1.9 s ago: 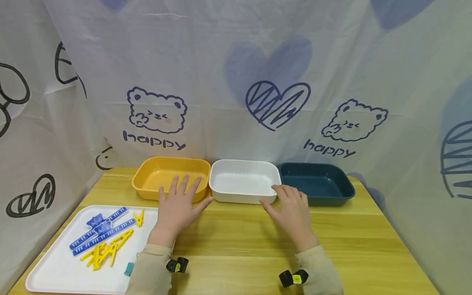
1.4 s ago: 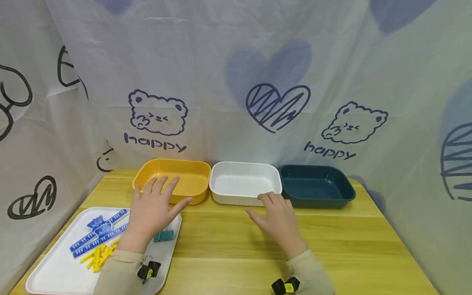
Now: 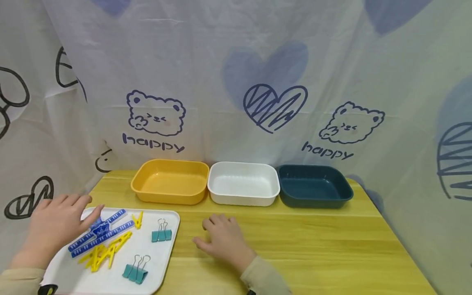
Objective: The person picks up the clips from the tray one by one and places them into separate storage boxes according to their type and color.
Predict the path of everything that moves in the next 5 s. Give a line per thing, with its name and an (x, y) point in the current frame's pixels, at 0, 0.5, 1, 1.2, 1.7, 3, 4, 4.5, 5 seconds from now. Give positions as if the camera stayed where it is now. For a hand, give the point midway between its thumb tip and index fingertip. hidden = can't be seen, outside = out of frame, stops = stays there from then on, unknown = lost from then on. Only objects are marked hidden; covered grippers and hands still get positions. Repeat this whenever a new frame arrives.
white plastic tray: (105, 250) (105, 250) (105, 250) (105, 250) (109, 250) (139, 252) (173, 250) (189, 250) (207, 249)
left hand: (102, 204) (84, 212) (72, 220) (69, 221) (73, 227) (102, 233) (130, 233) (144, 232) (159, 230)
right hand: (200, 230) (186, 238) (177, 244) (174, 242) (176, 242) (203, 238) (230, 238) (243, 240) (258, 242)

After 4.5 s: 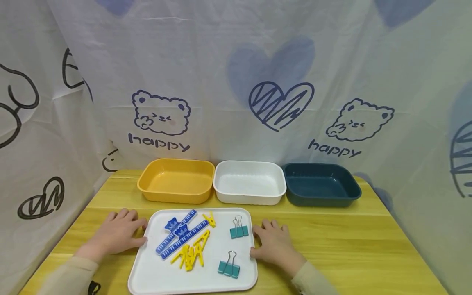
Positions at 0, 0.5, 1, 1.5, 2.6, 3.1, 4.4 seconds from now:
white plastic tray: (195, 249) (213, 248) (229, 248) (241, 248) (252, 248) stops
left hand: (151, 231) (166, 229) (180, 227) (190, 228) (199, 230) (194, 213) (157, 167)
right hand: (250, 239) (265, 241) (280, 241) (291, 242) (300, 241) (297, 232) (267, 211)

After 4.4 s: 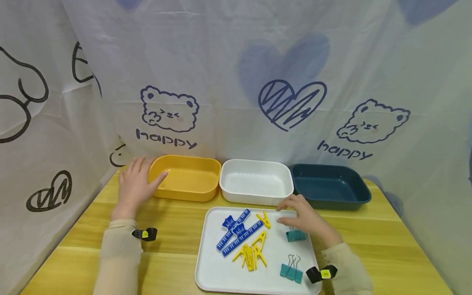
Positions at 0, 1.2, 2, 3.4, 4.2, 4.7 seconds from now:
yellow clothespin: (265, 220) (265, 220) (265, 219) (270, 213) (262, 205) (250, 198)
left hand: (163, 164) (163, 176) stops
right hand: (273, 212) (268, 222) (267, 222) (274, 212) (267, 205) (255, 199)

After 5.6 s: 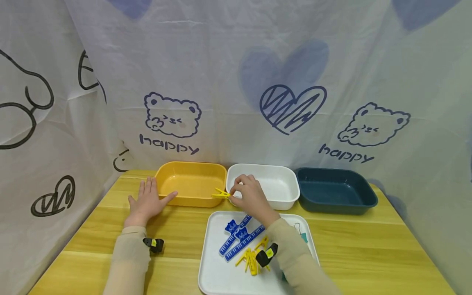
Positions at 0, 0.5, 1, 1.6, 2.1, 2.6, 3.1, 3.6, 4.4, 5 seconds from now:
yellow clothespin: (222, 194) (212, 190) (205, 188) (199, 187) (193, 189) (193, 191) stops
right hand: (229, 194) (220, 191) (213, 189) (206, 188) (201, 189) (200, 190) (202, 191) (203, 191) (199, 185) (203, 184)

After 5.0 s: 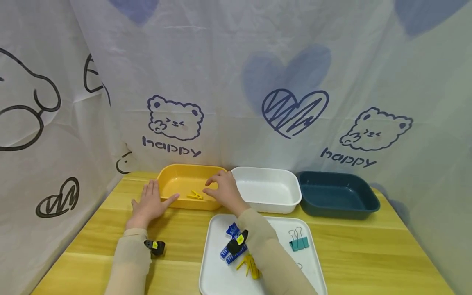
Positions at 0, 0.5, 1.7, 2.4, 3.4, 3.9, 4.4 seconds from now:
right hand: (205, 186) (222, 187) (253, 209) (262, 221) (265, 236) stops

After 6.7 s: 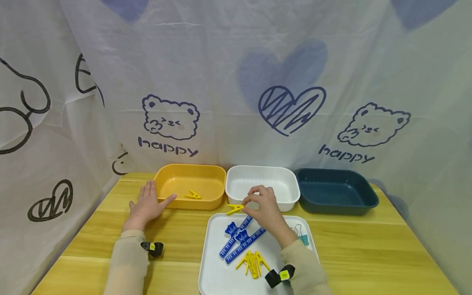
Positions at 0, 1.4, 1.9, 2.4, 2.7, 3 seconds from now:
yellow clothespin: (236, 208) (213, 190) (210, 188) (207, 187) stops
right hand: (240, 204) (218, 188) (215, 185) (211, 184) stops

